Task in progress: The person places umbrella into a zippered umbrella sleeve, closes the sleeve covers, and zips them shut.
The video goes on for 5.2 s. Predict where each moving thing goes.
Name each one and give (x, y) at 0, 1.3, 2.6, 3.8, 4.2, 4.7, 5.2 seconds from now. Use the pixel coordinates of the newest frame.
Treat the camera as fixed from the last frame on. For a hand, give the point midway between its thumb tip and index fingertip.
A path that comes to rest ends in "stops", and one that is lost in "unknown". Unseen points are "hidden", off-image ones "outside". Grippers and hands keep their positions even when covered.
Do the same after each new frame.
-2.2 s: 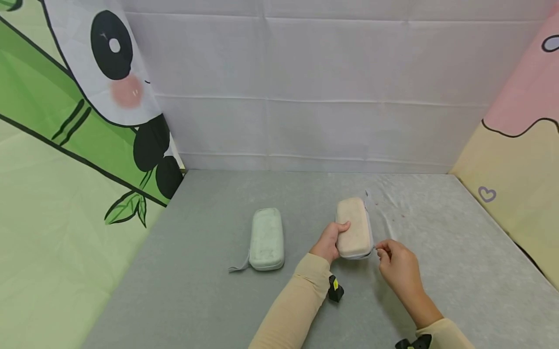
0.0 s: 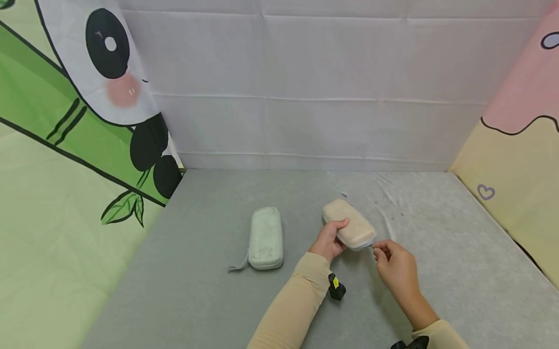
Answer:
beige zippered umbrella case: (349, 225) (351, 221) (350, 223) (352, 233) (358, 243) (356, 257) (359, 250)
left hand: (340, 219) (339, 219) (338, 219) (321, 224) (330, 238) (339, 247) (343, 242)
right hand: (367, 249) (379, 243) (371, 246) (384, 251) (396, 244) (391, 237) (388, 234)

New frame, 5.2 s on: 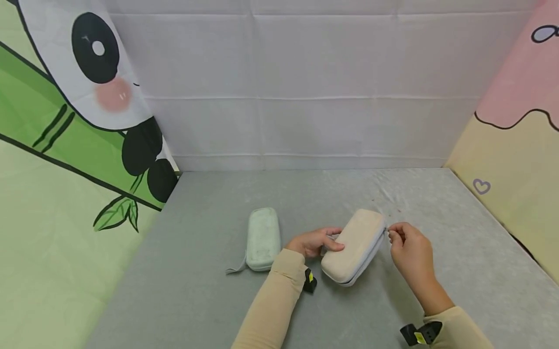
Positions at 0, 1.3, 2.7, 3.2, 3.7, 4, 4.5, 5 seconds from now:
beige zippered umbrella case: (355, 247) (358, 247) (354, 251) (352, 250) (354, 244) (355, 240) (355, 234) (356, 229)
left hand: (339, 240) (343, 237) (341, 231) (339, 230) (339, 224) (339, 221) (338, 218) (335, 213)
right hand: (383, 231) (383, 234) (380, 240) (375, 244) stops

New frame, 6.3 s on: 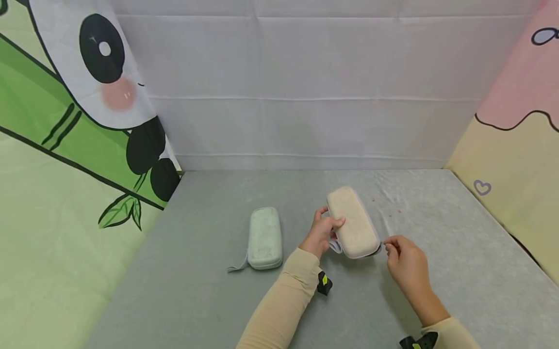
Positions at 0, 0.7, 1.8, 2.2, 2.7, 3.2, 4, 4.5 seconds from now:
beige zippered umbrella case: (354, 223) (351, 222) (346, 222) (346, 222) (346, 218) (344, 217) (346, 214) hidden
right hand: (378, 244) (377, 245) (369, 248) (370, 247) (378, 239) (372, 241) (364, 239) unknown

